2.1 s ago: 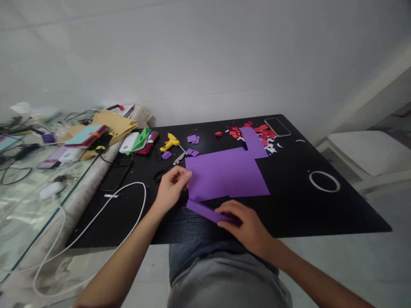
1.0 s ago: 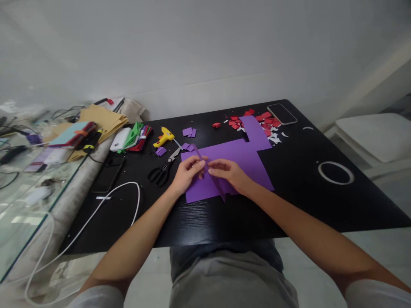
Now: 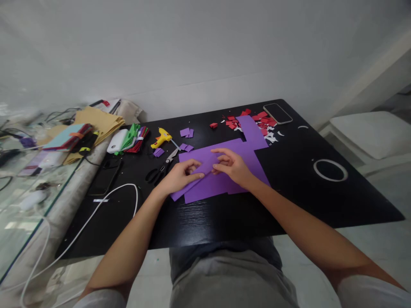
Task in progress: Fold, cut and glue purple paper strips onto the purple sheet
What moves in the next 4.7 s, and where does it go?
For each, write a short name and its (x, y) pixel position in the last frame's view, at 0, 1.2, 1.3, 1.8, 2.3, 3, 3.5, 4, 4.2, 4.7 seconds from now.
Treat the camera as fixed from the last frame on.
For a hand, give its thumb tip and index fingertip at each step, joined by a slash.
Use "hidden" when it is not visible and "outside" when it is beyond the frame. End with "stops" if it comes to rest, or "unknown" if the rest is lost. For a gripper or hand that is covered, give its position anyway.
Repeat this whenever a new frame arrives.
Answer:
long purple paper strip: (195, 181) (198, 169) (199, 169) (197, 167) (200, 166) (197, 188) (196, 189) (200, 183) (199, 188) (196, 187)
left hand: (205, 176)/(203, 168) (203, 174)/(206, 164) (203, 174)/(206, 165) (201, 170)/(204, 165) (201, 169)/(203, 164) (205, 165)/(205, 175) (210, 176)/(207, 166) (211, 177)/(211, 164) (205, 167)/(205, 160) (211, 169)/(208, 171)
right hand: (212, 166)/(211, 154) (212, 168)/(211, 162) (212, 167)/(212, 162) (210, 173)/(211, 162) (210, 165)/(211, 161) (215, 161)/(216, 158) (210, 165)/(209, 157) (213, 161)/(215, 155) stops

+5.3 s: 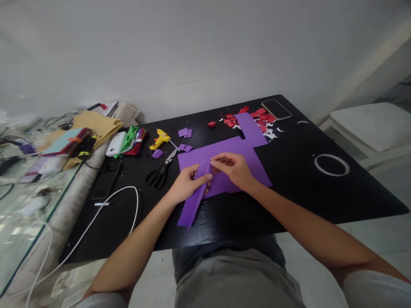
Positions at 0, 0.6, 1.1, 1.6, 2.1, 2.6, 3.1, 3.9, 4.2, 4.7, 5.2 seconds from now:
long purple paper strip: (196, 194) (194, 198) (190, 196) (189, 196) (187, 195) (185, 195) (186, 195) (188, 198) (190, 199) (191, 195) (192, 198)
left hand: (215, 175)/(208, 177) (209, 169)/(202, 176) (208, 168)/(205, 175) (206, 169)/(204, 176) (208, 171)/(203, 175) (207, 172)/(204, 176) (208, 172)/(204, 175) (208, 172)/(203, 176) (207, 170)/(202, 177) (209, 170)/(204, 175) (213, 173)/(207, 178)
right hand: (209, 163)/(211, 161) (210, 164)/(209, 164) (207, 172)/(209, 167) (206, 173)/(207, 167) (207, 174)/(208, 171) (206, 176)/(208, 173) (205, 175)/(208, 172) (206, 174)/(209, 174) (207, 172)/(210, 173) (210, 166)/(212, 169) (206, 168)/(210, 172)

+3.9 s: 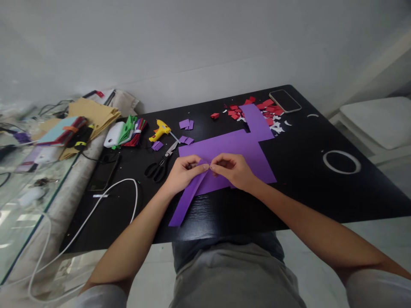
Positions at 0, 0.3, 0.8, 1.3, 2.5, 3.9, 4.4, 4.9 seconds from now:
long purple paper strip: (189, 192) (191, 193) (192, 189) (193, 193) (200, 176) (204, 172) (210, 162) (204, 148)
left hand: (210, 165)/(204, 170) (209, 163)/(204, 171) (211, 164)/(206, 169) (215, 167)/(209, 173) (214, 169)/(206, 173) (214, 166)/(210, 173) (213, 168)/(209, 175) (186, 144)/(182, 150)
right hand: (208, 168)/(211, 168) (209, 166)/(212, 167) (212, 160)/(214, 162) (209, 162)/(212, 166) (216, 148)/(221, 154) (213, 155)/(218, 152) (221, 145)/(226, 145) (225, 150)/(227, 142)

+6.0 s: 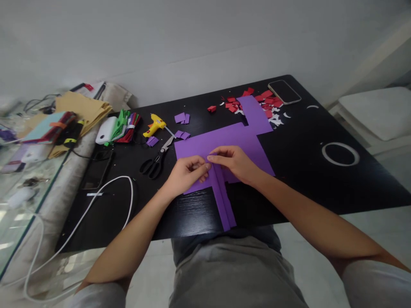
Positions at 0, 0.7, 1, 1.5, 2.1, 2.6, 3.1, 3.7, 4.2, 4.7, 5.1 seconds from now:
long purple paper strip: (220, 193) (224, 194) (226, 197) stops
left hand: (215, 167)/(207, 172) (209, 162)/(206, 162) (206, 162)/(206, 159) (206, 162)/(206, 160) (205, 161)/(207, 159) (206, 162)/(206, 160) stops

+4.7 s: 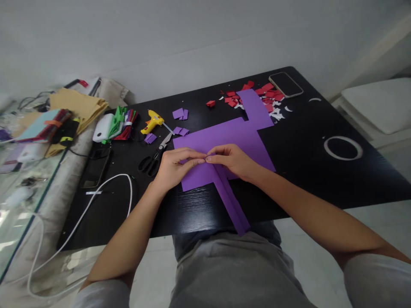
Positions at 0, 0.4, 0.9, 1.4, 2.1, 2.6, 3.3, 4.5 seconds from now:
long purple paper strip: (227, 193) (227, 194) (226, 193) (221, 191) (222, 187) (224, 184) (220, 178) (220, 176)
left hand: (205, 161)/(207, 158) (205, 161)/(207, 159) (201, 156)/(201, 158) (200, 155)/(199, 159) (198, 152)/(197, 157) (205, 154)/(202, 159) (202, 150)/(197, 154) (201, 149)/(197, 152)
right hand: (205, 160)/(205, 160) (205, 160)/(205, 160) (205, 159)/(205, 158) (202, 158)/(206, 166) (200, 158)/(201, 166) (199, 162)/(202, 171) stops

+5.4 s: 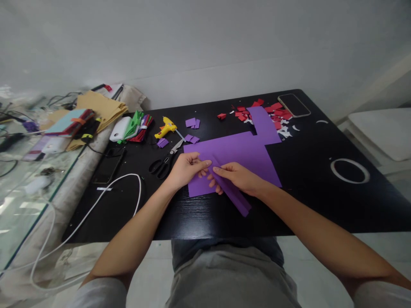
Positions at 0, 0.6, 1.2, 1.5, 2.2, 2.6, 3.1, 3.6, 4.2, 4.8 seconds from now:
long purple paper strip: (227, 184) (222, 178) (218, 173) (218, 173) (214, 167) (208, 160) (202, 157) (199, 157) (198, 157) (193, 154)
left hand: (216, 163)/(202, 167) (213, 159)/(204, 166) (214, 160)/(204, 167) (218, 165)/(209, 174) (213, 160)/(206, 170) (212, 160)/(205, 168) (214, 162)/(209, 170) (214, 163)/(209, 169) (214, 161)/(208, 169) (211, 159)/(204, 167)

